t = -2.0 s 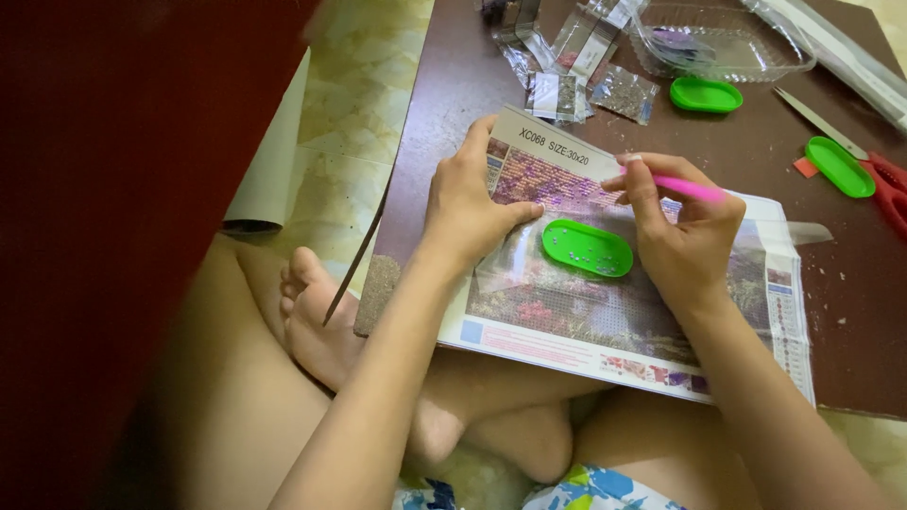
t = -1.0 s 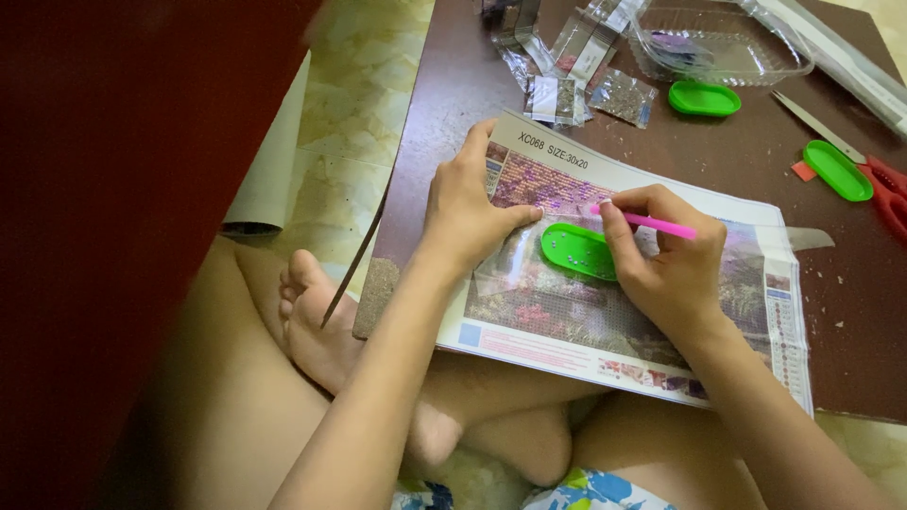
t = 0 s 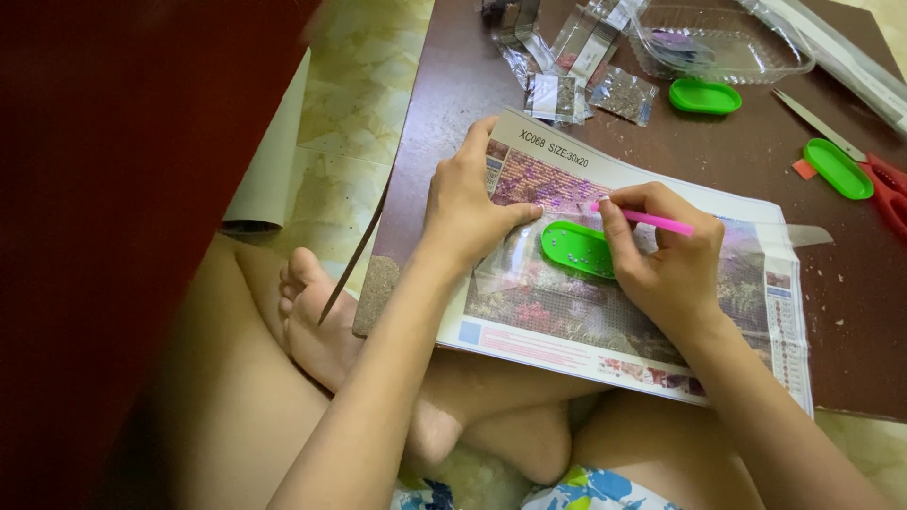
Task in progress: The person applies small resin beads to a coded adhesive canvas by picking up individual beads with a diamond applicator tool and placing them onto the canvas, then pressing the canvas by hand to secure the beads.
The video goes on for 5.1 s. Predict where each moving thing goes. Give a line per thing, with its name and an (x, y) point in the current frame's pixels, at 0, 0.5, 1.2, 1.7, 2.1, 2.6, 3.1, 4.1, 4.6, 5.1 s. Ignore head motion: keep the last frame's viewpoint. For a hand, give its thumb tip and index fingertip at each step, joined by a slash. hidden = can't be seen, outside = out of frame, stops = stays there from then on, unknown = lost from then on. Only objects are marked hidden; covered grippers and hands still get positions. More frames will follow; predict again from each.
pink diamond applicator pen: (641, 218) (640, 218) (637, 235) (624, 239) (624, 238) (660, 216) (689, 235) (708, 205) (683, 178) (677, 178)
right hand: (607, 202)/(607, 208) (606, 200)/(606, 210) (607, 195)/(593, 198) (592, 203)/(583, 203) (593, 199)/(582, 202) (613, 183)/(603, 172) (641, 228)/(638, 225) (658, 196)/(652, 201) (639, 171)/(637, 178) (633, 172)/(631, 182)

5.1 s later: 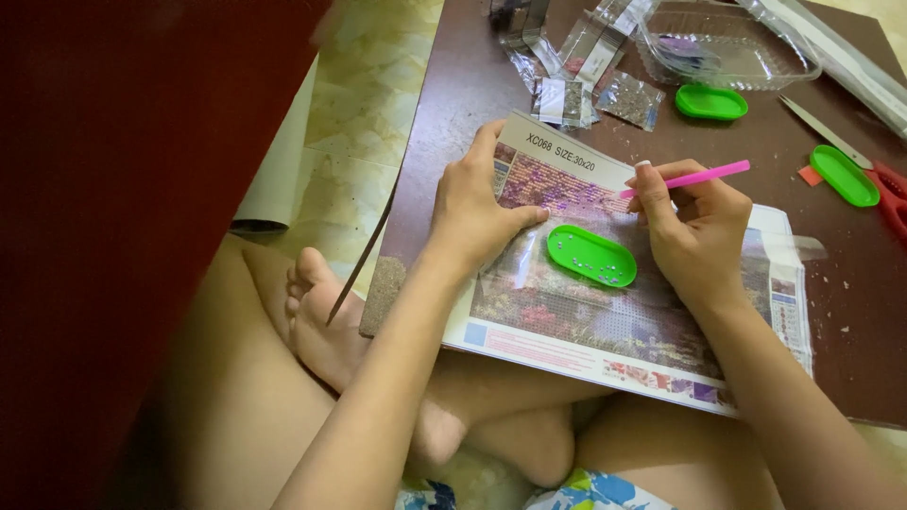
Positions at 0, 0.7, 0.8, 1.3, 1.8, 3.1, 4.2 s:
pink diamond applicator pen: (685, 180) (685, 179) (683, 179) (699, 177) (677, 187) (668, 233) (687, 169)
right hand: (641, 174)/(639, 184) (643, 171)/(639, 179) (642, 173)/(638, 181) (657, 165)/(652, 175) (635, 178)/(632, 187) (628, 221)/(618, 250) (647, 166)/(641, 182)

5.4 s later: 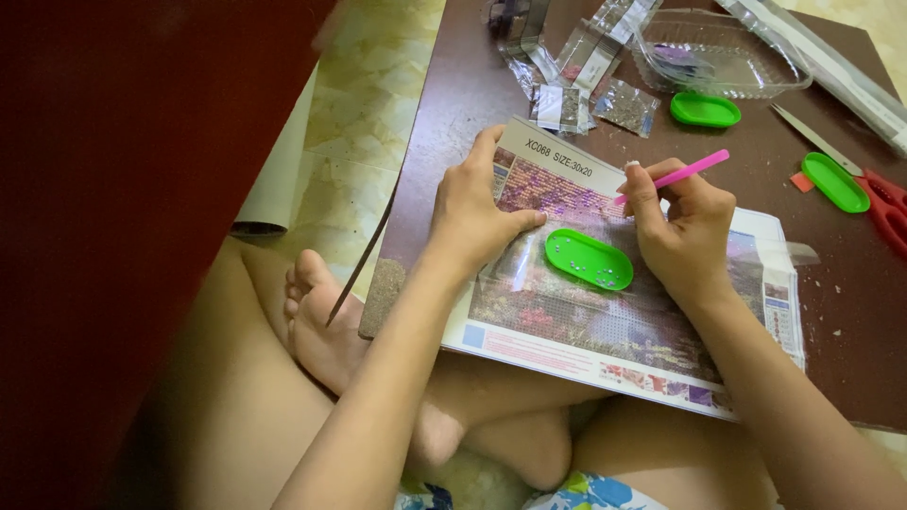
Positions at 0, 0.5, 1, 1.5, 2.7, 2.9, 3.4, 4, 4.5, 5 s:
pink diamond applicator pen: (672, 177) (674, 177) (671, 179) (682, 177) (674, 177) (672, 179) (665, 231) (650, 234) stops
right hand: (635, 167)/(627, 192) (635, 162)/(625, 188) (635, 168)/(627, 193) (645, 165)/(632, 189) (640, 166)/(629, 191) (639, 166)/(627, 193) (633, 211)/(619, 206) (619, 221)/(608, 206) stops

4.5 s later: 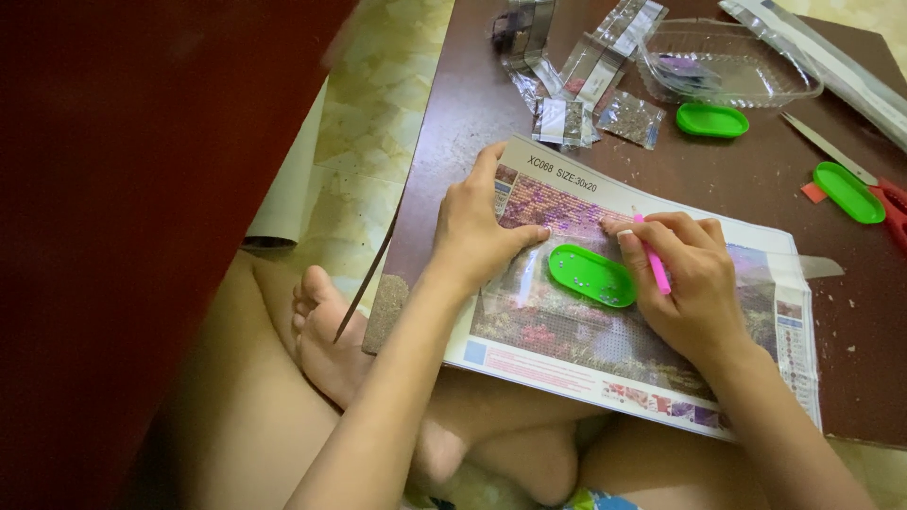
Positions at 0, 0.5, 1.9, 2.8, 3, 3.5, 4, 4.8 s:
pink diamond applicator pen: (652, 256) (655, 257) (689, 266) (671, 268) (686, 259) (675, 202) (673, 206) (700, 201)
right hand: (622, 241)/(612, 226) (624, 243)/(612, 228) (641, 235)/(615, 242) (634, 249)/(623, 277) (647, 249)/(639, 260) (639, 189)/(636, 205) (636, 193)/(634, 210) (671, 181)/(658, 206)

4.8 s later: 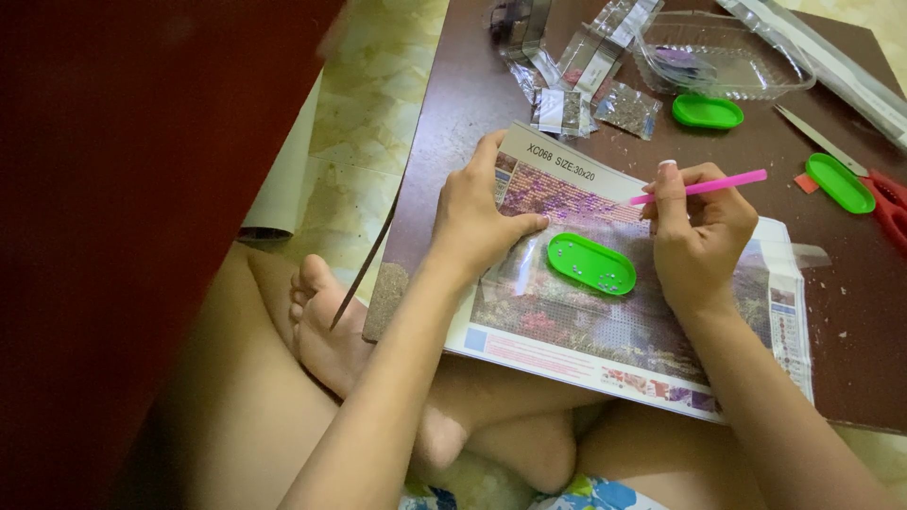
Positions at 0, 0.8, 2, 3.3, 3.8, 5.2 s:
pink diamond applicator pen: (697, 187) (672, 197) (665, 197) (634, 227) (684, 195) (672, 224)
right hand: (669, 168)/(657, 192) (636, 177)/(627, 207) (634, 178)/(623, 206) (597, 214)/(590, 241) (652, 179)/(644, 201) (633, 201)/(622, 195)

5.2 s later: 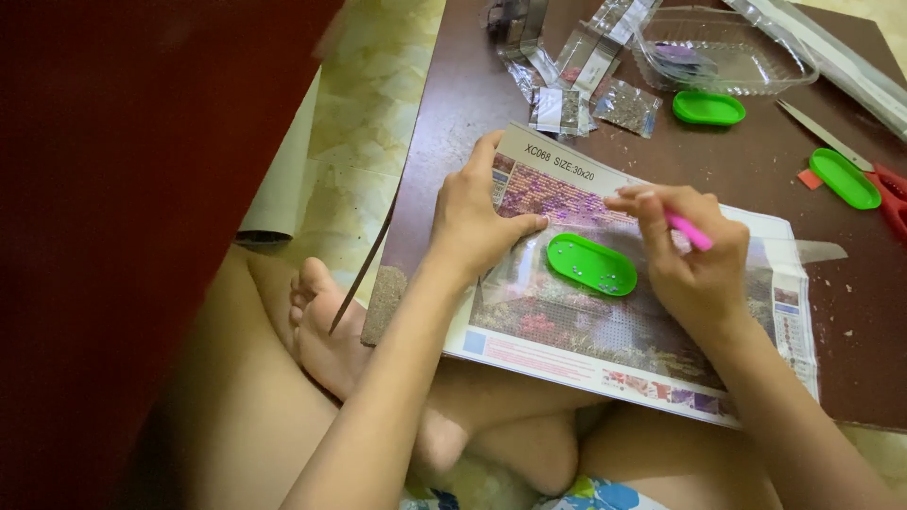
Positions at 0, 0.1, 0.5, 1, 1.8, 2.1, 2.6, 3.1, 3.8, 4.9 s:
pink diamond applicator pen: (676, 222) (668, 230) (642, 245) (645, 244) (647, 245) (648, 243) stops
right hand: (636, 199)/(624, 192) (631, 212)/(618, 202) (615, 233)/(600, 214) (619, 233)/(606, 217) (618, 234)/(603, 216) (619, 233)/(606, 217) (620, 232)/(608, 218) (621, 232)/(607, 218) (621, 233)/(608, 217) (628, 226)/(619, 216)

